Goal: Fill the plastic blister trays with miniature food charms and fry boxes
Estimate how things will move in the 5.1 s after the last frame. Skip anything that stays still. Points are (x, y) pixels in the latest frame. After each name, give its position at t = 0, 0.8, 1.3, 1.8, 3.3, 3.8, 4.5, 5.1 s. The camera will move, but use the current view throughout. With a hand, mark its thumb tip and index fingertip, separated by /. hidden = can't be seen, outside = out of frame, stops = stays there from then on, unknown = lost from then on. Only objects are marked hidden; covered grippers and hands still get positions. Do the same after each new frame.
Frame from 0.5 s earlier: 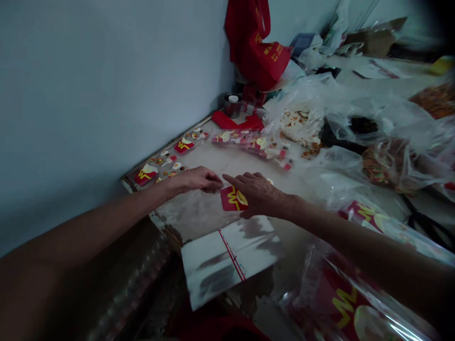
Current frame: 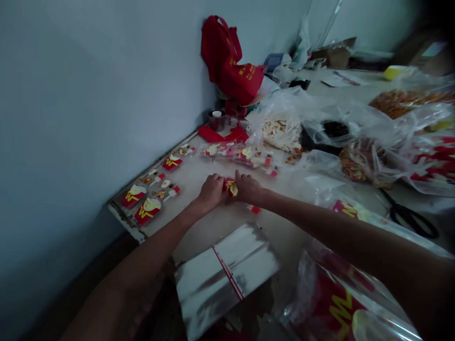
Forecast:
blister tray with red fry box and charms: (236, 190) (236, 186) (235, 185) (251, 192) stops
blister tray with red fry box and charms: (178, 157) (178, 157) (178, 157) (178, 157) (239, 161) (259, 177) (254, 198) (253, 192)
clear plastic sleeve: (222, 192) (226, 185) (236, 185) (255, 191) stops
clear plastic sleeve: hidden hidden hidden hidden (194, 223) (220, 211) (215, 211) (211, 214)
left hand: (228, 189)/(225, 183) (227, 182)/(228, 183) (255, 202)/(251, 196) (236, 218)/(236, 220) (216, 202)/(203, 204) (239, 206)/(229, 197) (226, 197)/(224, 189) (220, 202)/(218, 191)
right hand: (231, 204)/(238, 176) (239, 185)/(246, 192) (251, 184)/(257, 186) unknown

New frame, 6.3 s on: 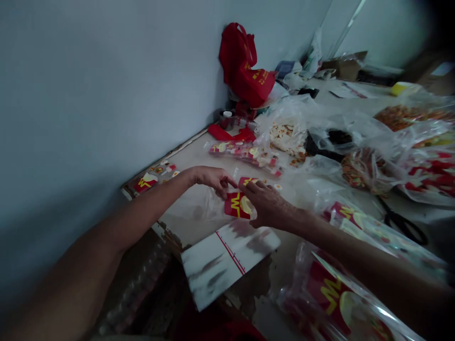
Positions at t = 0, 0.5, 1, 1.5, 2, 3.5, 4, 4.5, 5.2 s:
blister tray with red fry box and charms: (246, 206) (236, 215) (242, 217) (243, 222) (242, 221) hidden (255, 176) stops
blister tray with red fry box and charms: (166, 192) (166, 192) (166, 192) (166, 192) (166, 192) (166, 192) (166, 192) (167, 197) (214, 159)
clear plastic sleeve: (215, 205) (219, 213) (229, 212) (232, 214) (234, 217) hidden (261, 180) stops
clear plastic sleeve: hidden hidden hidden hidden hidden hidden (142, 216) (153, 224) (177, 207)
left hand: (225, 200)/(239, 191) (231, 201)/(243, 188) (236, 206)/(231, 205) (233, 202)/(231, 195) (230, 206)/(230, 208) (245, 229)/(237, 218) (134, 195)/(130, 198) (141, 213)/(146, 213) (171, 202)/(168, 203)
right hand: (253, 220)/(239, 189) (235, 230)/(231, 195) (237, 229)/(242, 202) (234, 237)/(245, 204) (231, 234)/(246, 214) unknown

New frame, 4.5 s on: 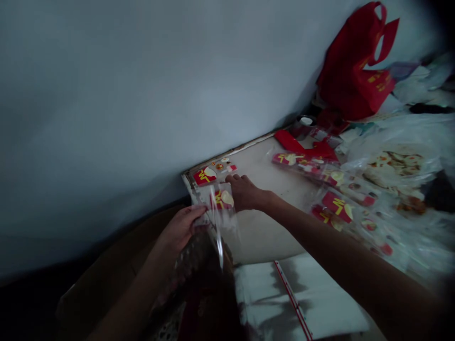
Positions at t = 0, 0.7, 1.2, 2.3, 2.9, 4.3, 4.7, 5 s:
blister tray with red fry box and charms: (227, 198) (304, 177) (384, 230) (419, 251) (359, 236) (300, 252) (308, 243) (307, 243)
clear plastic sleeve: (217, 227) (246, 218) (275, 226) (291, 252) (277, 239) (269, 233) (285, 233) (290, 236)
left hand: (209, 211)/(211, 211) (243, 212)/(235, 209) (285, 218)/(273, 213) (332, 244)/(312, 230) (320, 225)/(303, 208) (297, 225)/(301, 220) (285, 231)/(284, 222) (285, 225)/(284, 225)
right hand: (230, 212)/(223, 189) (299, 194)/(298, 161) (368, 247)/(358, 192) (394, 263)/(410, 213) (343, 251)/(352, 207) (295, 271)/(290, 227) (309, 280)/(319, 240) (310, 277)/(322, 251)

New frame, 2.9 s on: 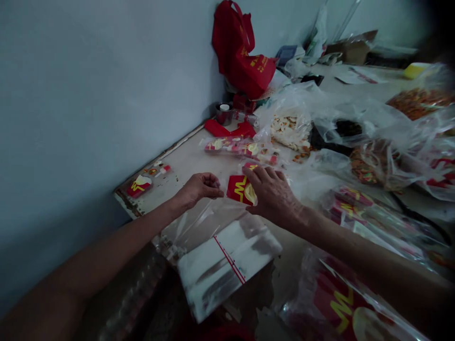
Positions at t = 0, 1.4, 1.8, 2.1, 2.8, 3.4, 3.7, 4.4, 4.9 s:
blister tray with red fry box and charms: (249, 191) (228, 221) (234, 211) (233, 211) (220, 195) (212, 188) (210, 187) (202, 182) (202, 182)
clear plastic sleeve: (198, 220) (202, 217) (218, 210) (223, 211) (216, 195) (214, 190) (211, 188) (201, 182) (201, 182)
clear plastic sleeve: hidden hidden hidden hidden hidden hidden hidden (100, 257) (120, 245)
left hand: (225, 194)/(216, 185) (218, 201)/(224, 195) (214, 210)/(212, 202) (214, 204)/(216, 205) (227, 198)/(229, 197) (229, 203)/(232, 201) (239, 226)/(231, 215) (73, 212)/(80, 204) (99, 219)/(107, 220)
right hand: (249, 206)/(243, 172) (226, 238)/(218, 205) (238, 240)/(241, 205) (239, 237)/(247, 213) (230, 218)/(238, 188) (226, 199)/(234, 201) unknown

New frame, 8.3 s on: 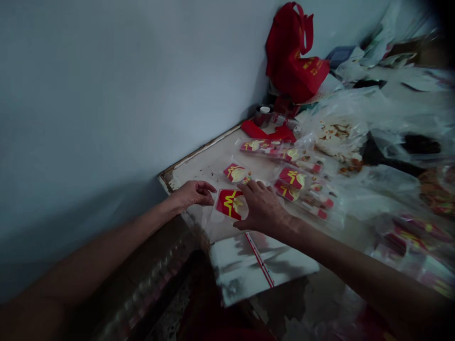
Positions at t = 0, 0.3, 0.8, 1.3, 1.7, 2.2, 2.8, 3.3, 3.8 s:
blister tray with red fry box and charms: (238, 206) (239, 216) (237, 219) (230, 222) (236, 224) (240, 221) (239, 218) (230, 214) (224, 205)
clear plastic sleeve: (203, 218) (197, 221) (208, 215) (213, 217) (221, 219) (224, 209) (223, 206) (223, 210) (221, 204)
left hand: (214, 203)/(214, 192) (215, 200)/(215, 190) (220, 208)/(230, 196) (225, 199)/(229, 190) (219, 215)/(222, 210) (224, 206)/(223, 206) (216, 203)/(217, 203) (222, 205)/(223, 205) (226, 207)/(228, 206)
right hand: (239, 224)/(238, 189) (242, 237)/(232, 199) (241, 235)/(232, 203) (222, 233)/(235, 206) (247, 258)/(255, 225) (239, 242)/(249, 224) (250, 245)/(258, 214) (243, 239)/(247, 206) (235, 221)/(242, 200)

